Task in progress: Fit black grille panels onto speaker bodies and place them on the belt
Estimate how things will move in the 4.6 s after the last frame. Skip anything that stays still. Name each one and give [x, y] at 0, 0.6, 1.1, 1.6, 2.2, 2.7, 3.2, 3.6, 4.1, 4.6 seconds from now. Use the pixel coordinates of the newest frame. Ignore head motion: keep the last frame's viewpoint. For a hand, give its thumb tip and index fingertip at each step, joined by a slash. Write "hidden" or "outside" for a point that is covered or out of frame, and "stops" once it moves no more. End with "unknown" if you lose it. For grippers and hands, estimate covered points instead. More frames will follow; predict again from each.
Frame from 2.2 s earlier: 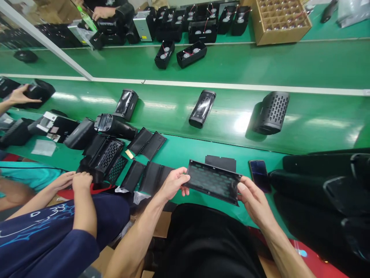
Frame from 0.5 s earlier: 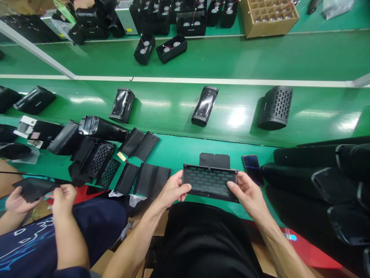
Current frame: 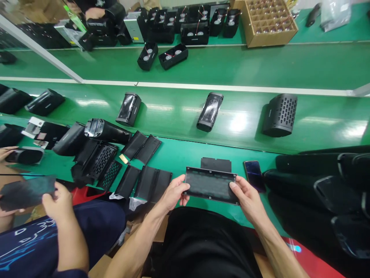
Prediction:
black perforated grille panel: [211, 185] [212, 186] [212, 187] [212, 187] [212, 187] [212, 188] [212, 187] [212, 194] [194, 184] [176, 165]
black speaker body: [210, 111] [210, 111] [210, 111] [210, 111] [210, 111] [210, 111] [210, 111] [210, 111] [210, 111] [191, 126]
left hand: [191, 186]/[190, 185] [190, 180]/[188, 187] [190, 184]/[190, 189] [190, 184]/[189, 189] [189, 188]/[189, 189] [190, 187]/[186, 191] [190, 187]/[189, 190] [185, 168]/[199, 184] [187, 166]/[207, 186] [166, 155]/[190, 162]
right hand: [231, 182]/[227, 177] [231, 179]/[225, 176] [231, 179]/[226, 176] [232, 179]/[226, 176] [233, 183]/[229, 178] [233, 182]/[228, 179] [235, 179]/[228, 177] [230, 177]/[225, 180] [241, 127]/[238, 132] unknown

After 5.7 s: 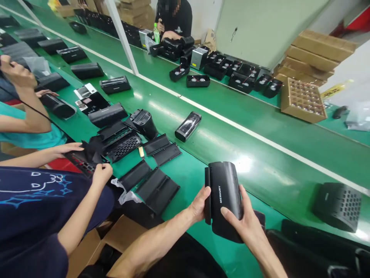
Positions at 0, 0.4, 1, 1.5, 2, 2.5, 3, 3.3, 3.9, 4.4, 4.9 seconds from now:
black perforated grille panel: [206, 192] [210, 197] [214, 197] [223, 223] [221, 247] [227, 227] [217, 259] [218, 263] [217, 266] [216, 268] [212, 267]
black speaker body: [226, 199] [223, 204] [229, 201] [249, 216] [250, 240] [272, 236] [246, 248] [249, 253] [248, 256] [246, 257] [244, 257]
right hand: [223, 204]/[240, 185] [222, 205]/[240, 186] [227, 206]/[241, 188] [236, 237]/[253, 221] [246, 265]/[247, 239] [232, 249]/[250, 213] outside/[249, 247] outside/[248, 253] outside/[248, 254] outside/[247, 255] outside/[245, 252]

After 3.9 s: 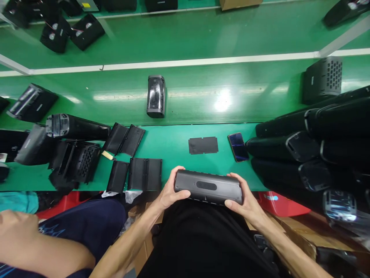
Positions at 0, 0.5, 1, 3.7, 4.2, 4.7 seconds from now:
black perforated grille panel: [208, 199] [208, 202] [205, 203] [202, 179] [204, 184] [201, 178]
black speaker body: [208, 188] [208, 188] [206, 190] [203, 183] [204, 177] [201, 176]
left hand: [189, 193]/[183, 169] [189, 196]/[183, 169] [186, 198]/[180, 171] [178, 165]/[180, 164] [184, 174]/[184, 161] [178, 166]/[182, 161]
right hand: [226, 199]/[231, 174] [225, 201]/[230, 175] [226, 202]/[227, 175] [215, 169]/[216, 175] [221, 176]/[221, 168] [219, 174]/[217, 168]

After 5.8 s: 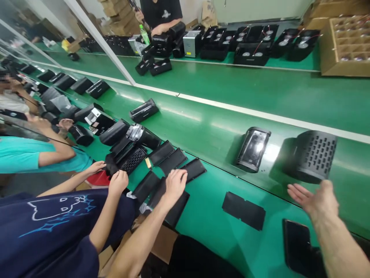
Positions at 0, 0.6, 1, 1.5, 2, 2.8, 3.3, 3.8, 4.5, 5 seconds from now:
black perforated grille panel: [192, 170] [209, 181] [236, 226] [241, 252] [240, 255] [240, 254] [241, 256] [243, 257] stops
left hand: [186, 174]/[187, 174] [201, 163]/[202, 160] [215, 210]/[209, 197] [217, 222]/[206, 225] [212, 225]/[203, 229] [213, 230]/[204, 230] [214, 234]/[206, 229] [215, 236]/[207, 231] [215, 234]/[207, 230] [214, 238]/[209, 232]
right hand: [314, 181]/[311, 184] [233, 213]/[233, 206] [269, 245]/[259, 242] [272, 263]/[265, 261] [270, 261]/[267, 261] [269, 256]/[264, 256] [272, 258]/[267, 257] [276, 261]/[271, 260] [277, 260]/[273, 260] [284, 266]/[270, 253]

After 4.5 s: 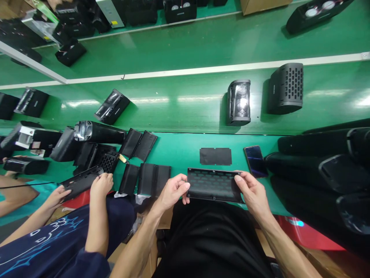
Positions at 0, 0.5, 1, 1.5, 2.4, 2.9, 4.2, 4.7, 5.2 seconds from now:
black perforated grille panel: [214, 185] [215, 187] [214, 186] [214, 185] [213, 180] [214, 179] [195, 156] [192, 158] [188, 160]
black speaker body: [239, 103] [239, 103] [239, 103] [239, 103] [239, 103] [239, 103] [239, 103] [263, 95] [259, 96]
left hand: [190, 183]/[187, 185] [191, 187]/[189, 186] [191, 186]/[189, 185] [191, 185]/[189, 184] [191, 180]/[188, 182] [192, 179]/[189, 180] [183, 162]/[191, 152] unknown
right hand: [236, 176]/[237, 179] [241, 177]/[234, 175] [238, 176]/[234, 175] [237, 177]/[233, 173] [231, 174]/[232, 177] [230, 172]/[231, 175] [254, 124]/[255, 128] [255, 110]/[273, 101] [225, 143]/[224, 141]

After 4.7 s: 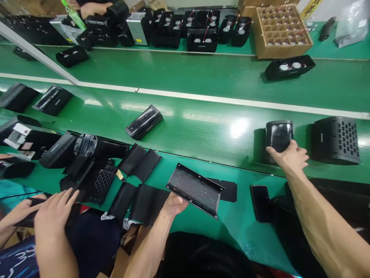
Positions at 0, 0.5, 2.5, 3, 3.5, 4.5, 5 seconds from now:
black perforated grille panel: [199, 194] [195, 194] hidden hidden [184, 209] [196, 231] [203, 231]
black speaker body: [279, 141] [279, 145] [279, 145] [262, 141] [283, 170] [204, 275] [214, 276]
right hand: [266, 148]/[284, 143] [239, 186]/[235, 179] [297, 141]/[314, 142] [255, 141]/[271, 136] [311, 174]/[271, 153] [215, 232]/[225, 188] [220, 240]/[229, 195]

